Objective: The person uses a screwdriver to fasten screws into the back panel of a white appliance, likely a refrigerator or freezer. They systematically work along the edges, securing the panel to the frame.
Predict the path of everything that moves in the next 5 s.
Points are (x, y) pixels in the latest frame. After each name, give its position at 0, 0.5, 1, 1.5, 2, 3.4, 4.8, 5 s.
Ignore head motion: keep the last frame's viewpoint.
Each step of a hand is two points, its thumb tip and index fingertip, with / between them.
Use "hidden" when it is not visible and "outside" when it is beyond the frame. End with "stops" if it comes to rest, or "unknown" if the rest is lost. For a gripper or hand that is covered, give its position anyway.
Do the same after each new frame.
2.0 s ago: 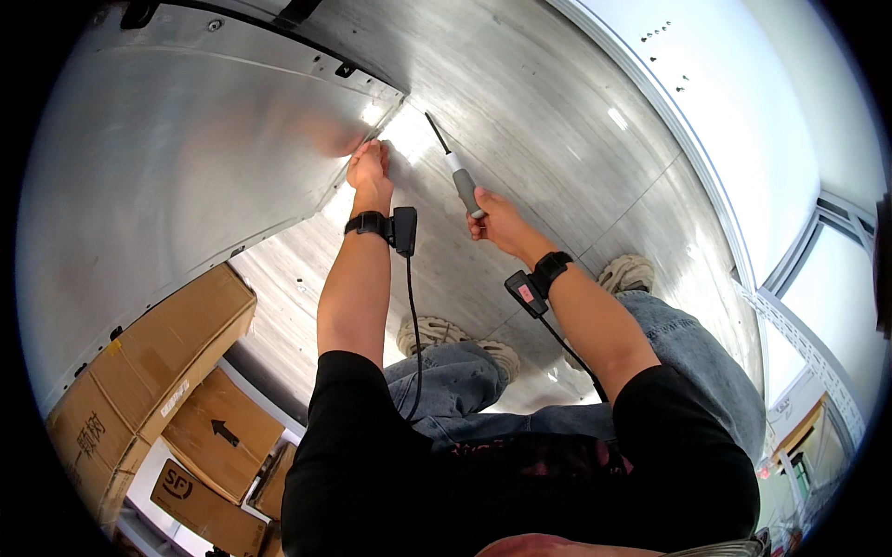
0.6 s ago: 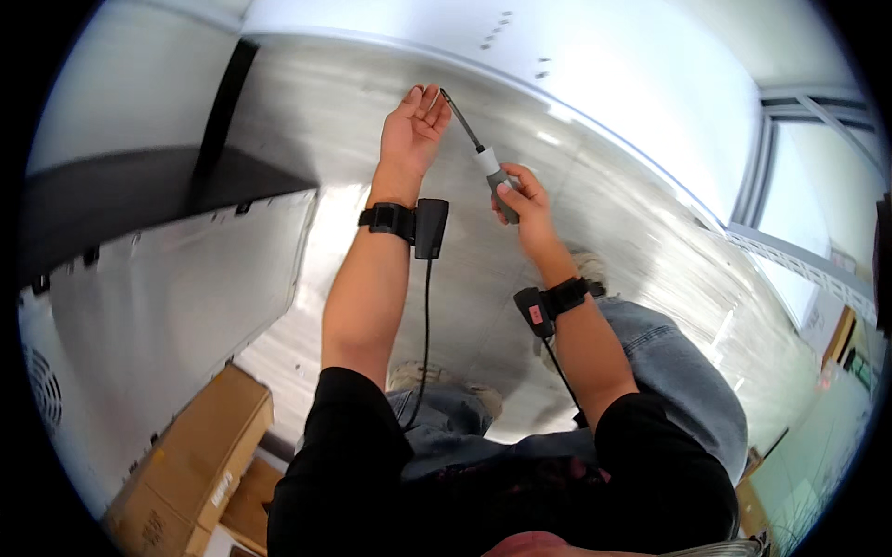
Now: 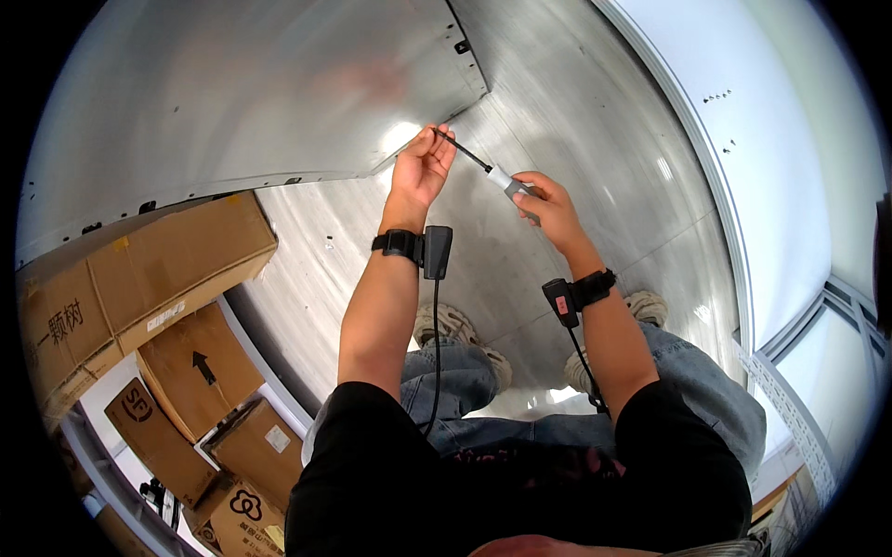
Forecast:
gray and white screwdriver: (499, 177) (472, 199) (441, 208) (431, 203) (427, 202) stops
small metal screw: (433, 128) (422, 170) (405, 169) (402, 157) stops
left hand: (427, 130)/(433, 126) (417, 171)/(424, 170) (400, 169)/(404, 167) (400, 159)/(404, 158) stops
right hand: (517, 196)/(512, 182) (493, 214)/(491, 197) (452, 232)/(462, 217) (440, 222)/(446, 217) (435, 221)/(443, 219) (443, 217)/(445, 229) (445, 207)/(444, 226) (443, 212)/(438, 233)

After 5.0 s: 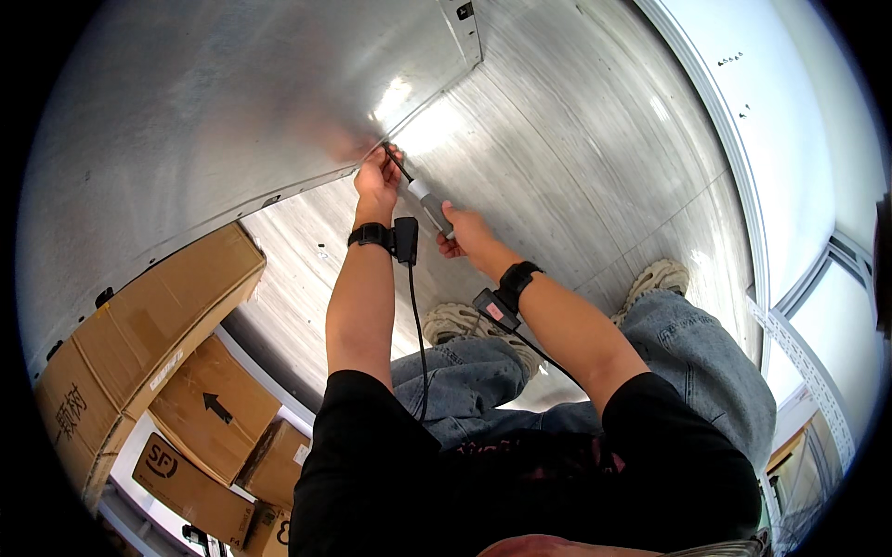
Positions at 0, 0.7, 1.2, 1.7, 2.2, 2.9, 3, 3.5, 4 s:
gray and white screwdriver: (420, 189) (420, 184) (419, 186) (494, 142) (806, 106) (767, 179) (766, 175) (691, 81) (623, 58)
small metal screw: hidden hidden hidden hidden hidden hidden hidden (590, 17) (469, 54)
left hand: (380, 149)/(386, 146) (378, 148)/(385, 146) (379, 150)/(387, 147) (430, 133)/(438, 129) (680, 91)/(671, 80) (722, 114)/(718, 104) (723, 111)/(720, 103) (577, 13)/(589, 15) (459, 57)/(468, 51)
right hand: (442, 202)/(439, 225) (444, 196)/(438, 220) (448, 188)/(438, 222) (515, 131)/(533, 164) (827, 132)/(812, 147) (774, 203)/(763, 203) (774, 199)/(763, 198) (722, 109)/(712, 98) (673, 78)/(668, 63)

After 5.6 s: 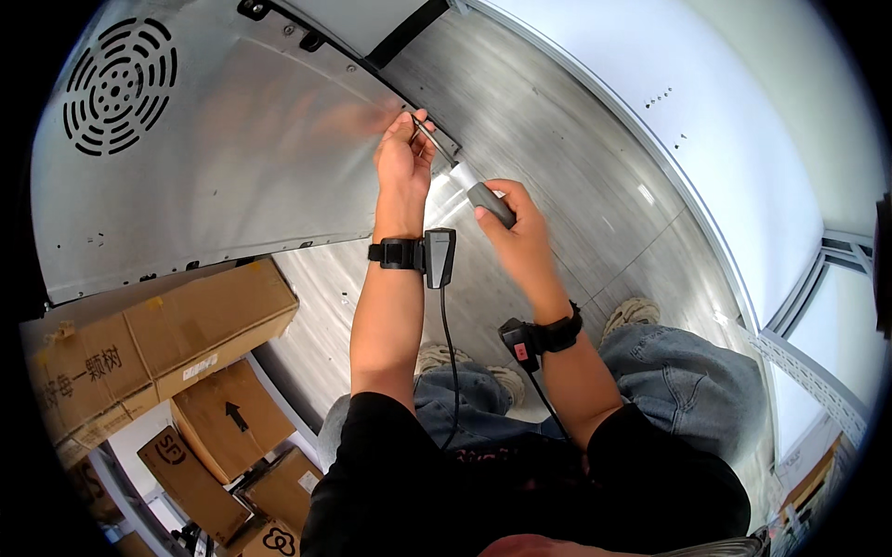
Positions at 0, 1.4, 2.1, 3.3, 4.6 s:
gray and white screwdriver: (464, 177) (468, 163) (464, 165) (471, 160) (683, 234)
left hand: (403, 117)/(410, 113) (408, 116)/(415, 111) (410, 116)/(417, 109) (411, 113)/(414, 109) (668, 151)/(665, 137)
right hand: (480, 212)/(489, 192) (499, 200)/(512, 180) (513, 192)/(507, 192) (517, 187)/(498, 207) (672, 263)/(677, 250)

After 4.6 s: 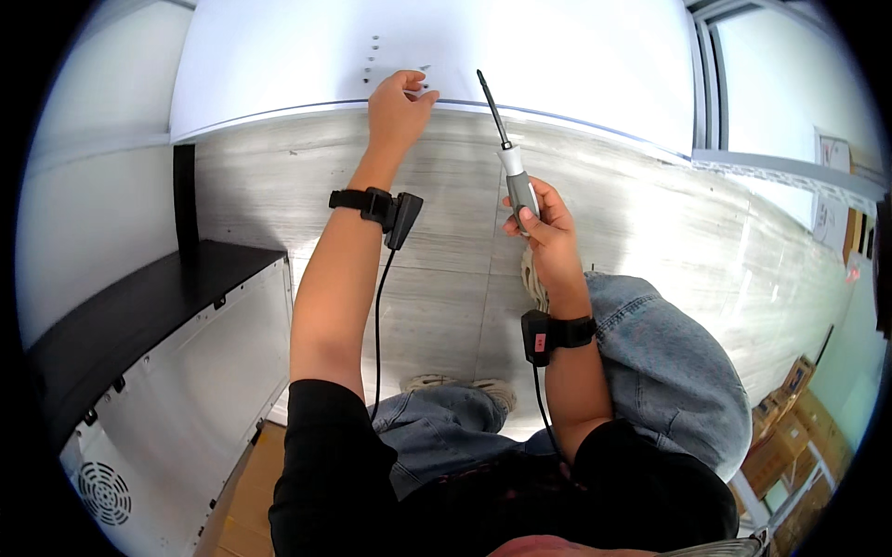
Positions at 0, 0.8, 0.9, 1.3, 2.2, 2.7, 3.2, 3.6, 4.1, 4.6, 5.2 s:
gray and white screwdriver: (511, 162) (497, 183) (491, 184) (399, 218) (353, 282) (333, 288) (306, 292) (296, 297) stops
small metal screw: (425, 86) (432, 83) (431, 101) (300, 198) (303, 298) (262, 300) (242, 290) stops
left hand: (432, 90)/(420, 78) (427, 81)/(423, 83) (414, 90)/(417, 91) (309, 184)/(318, 179) (307, 288)/(311, 282) (269, 293)/(271, 283) (251, 279)/(254, 273) stops
right hand: (520, 206)/(519, 181) (510, 225)/(509, 201) (504, 226)/(504, 201) (433, 248)/(425, 220) (389, 282)/(371, 261) (366, 298)/(362, 276) (339, 306)/(339, 285) (333, 311)/(326, 287) (331, 302)/(339, 282) (334, 295)/(343, 280) (333, 285)/(342, 286)

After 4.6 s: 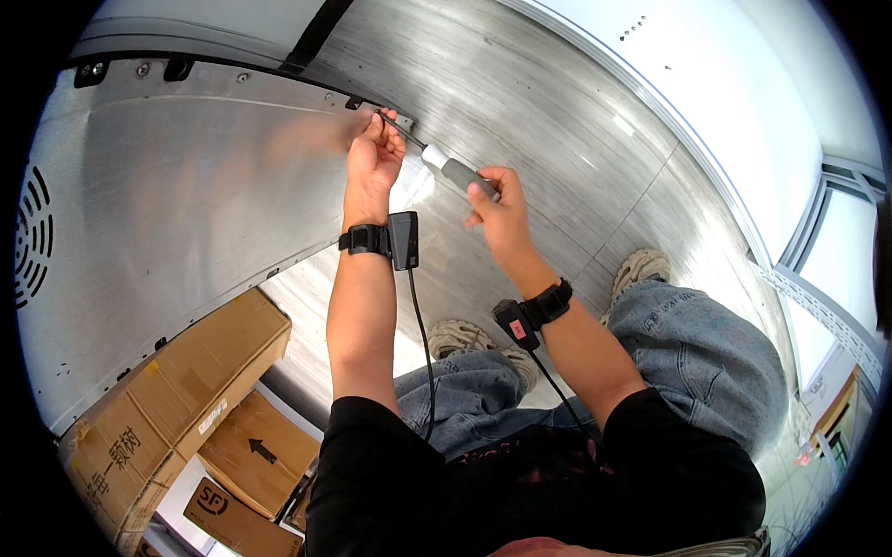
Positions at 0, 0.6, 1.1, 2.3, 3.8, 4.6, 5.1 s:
gray and white screwdriver: (436, 156) (436, 153) (436, 156) (434, 156) (677, 187) (506, 182) (487, 185)
small metal screw: (668, 67) (668, 67) (668, 67) (668, 67) hidden (448, 135) (429, 156)
left hand: (375, 115)/(383, 111) (376, 115)/(385, 111) (377, 115)/(385, 111) (380, 117)/(386, 110) (652, 71)/(645, 65) (436, 131)/(447, 132) (422, 149)/(431, 152)
right hand: (478, 177)/(484, 173) (488, 167)/(480, 177) (475, 174)/(480, 173) (483, 166)/(465, 192) (665, 215)/(669, 209) (528, 204)/(528, 198) (513, 210)/(516, 192)

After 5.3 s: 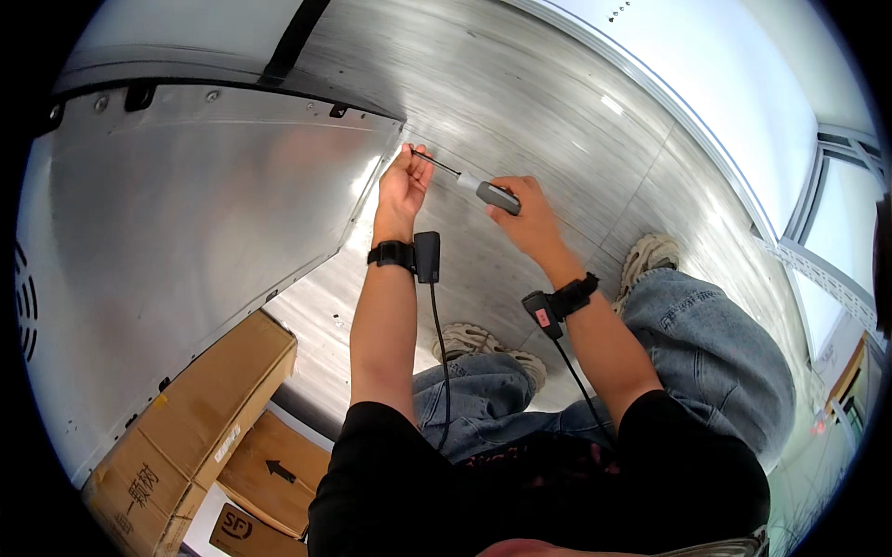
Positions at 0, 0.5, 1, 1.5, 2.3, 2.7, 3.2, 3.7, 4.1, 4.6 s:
gray and white screwdriver: (468, 182) (452, 167) (452, 167) (450, 164) (448, 158) stops
small metal screw: (411, 150) (401, 126) stops
left hand: (402, 146)/(411, 146) (394, 131)/(402, 126) (395, 130)/(400, 124) (394, 129)/(400, 123) (406, 131)/(410, 129) stops
right hand: (494, 209)/(497, 184) (478, 195)/(482, 175) (476, 196)/(480, 177) (477, 193)/(480, 175) (483, 174)/(486, 174) (485, 172)/(477, 195) (489, 165)/(479, 184) (485, 159)/(486, 175) (478, 164)/(489, 176) (476, 159)/(474, 187)

